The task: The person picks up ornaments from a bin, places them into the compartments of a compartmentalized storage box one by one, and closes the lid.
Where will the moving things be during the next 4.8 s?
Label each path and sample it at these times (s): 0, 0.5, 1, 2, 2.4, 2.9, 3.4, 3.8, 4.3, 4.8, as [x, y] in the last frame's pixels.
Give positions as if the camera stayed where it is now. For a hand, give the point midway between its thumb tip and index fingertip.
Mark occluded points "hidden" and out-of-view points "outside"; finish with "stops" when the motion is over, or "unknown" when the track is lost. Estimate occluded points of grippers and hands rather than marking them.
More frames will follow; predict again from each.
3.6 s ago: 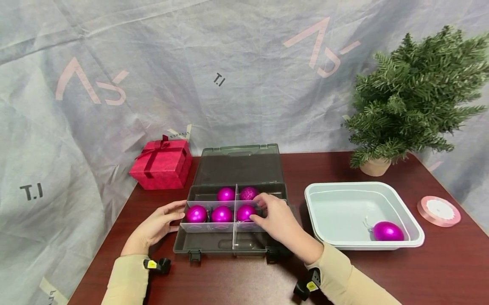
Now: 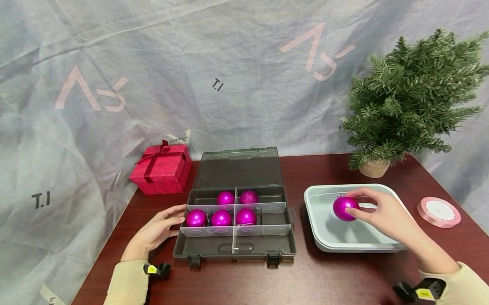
magenta ball ornament: [346, 208] [318, 200] [292, 203] [275, 213] [273, 216] stops
left hand: [188, 212] [189, 212] [189, 212] [188, 212] [188, 212] [184, 198] [192, 155] [198, 156] stops
right hand: [348, 204] [322, 197] [294, 200] [276, 212] [276, 213] [283, 194] [287, 158] [288, 155] [284, 161] [284, 160]

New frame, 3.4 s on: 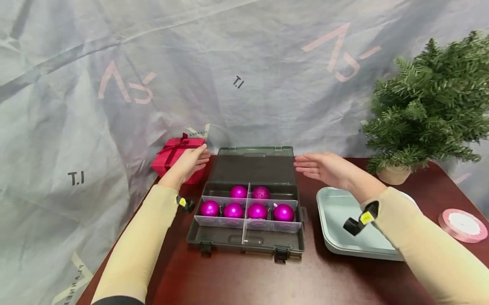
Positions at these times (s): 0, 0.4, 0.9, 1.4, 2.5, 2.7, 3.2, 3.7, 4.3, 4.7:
gray compartment storage box with hinged lid: [248, 204] [248, 204] [249, 203] [249, 201] [249, 193] [249, 194] [249, 199] [248, 208] [246, 214] [246, 215]
left hand: [210, 149] [215, 150] [214, 154] [215, 153] [201, 141] [198, 142] [193, 154] [185, 181] [189, 215] [191, 225]
right hand: [302, 157] [303, 155] [299, 160] [299, 160] [303, 149] [305, 148] [310, 154] [309, 185] [309, 221] [307, 230]

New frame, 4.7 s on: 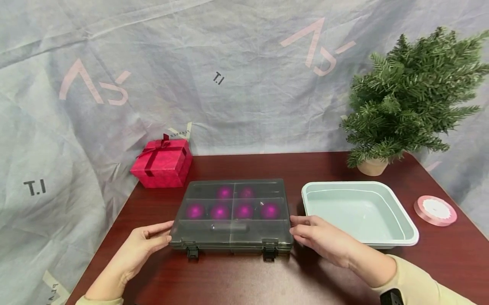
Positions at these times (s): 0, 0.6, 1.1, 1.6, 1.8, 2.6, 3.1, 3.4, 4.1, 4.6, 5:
left hand: [175, 230] [178, 233] [204, 228] [248, 246] [247, 246] [247, 244] [248, 246] [250, 249] [254, 254] [254, 255] [242, 257]
right hand: [293, 226] [292, 231] [303, 247] [289, 268] [285, 264] [282, 263] [280, 263] [281, 266] [270, 246] stops

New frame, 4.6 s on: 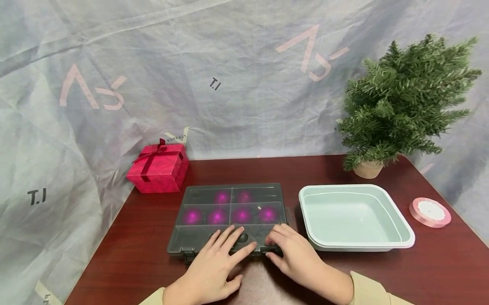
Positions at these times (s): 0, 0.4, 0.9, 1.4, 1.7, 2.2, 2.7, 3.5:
left hand: [252, 260] [240, 262] [192, 255] [184, 256] stops
right hand: [269, 251] [270, 250] [270, 250] [259, 253] [215, 277] [203, 269] [200, 268] [195, 252]

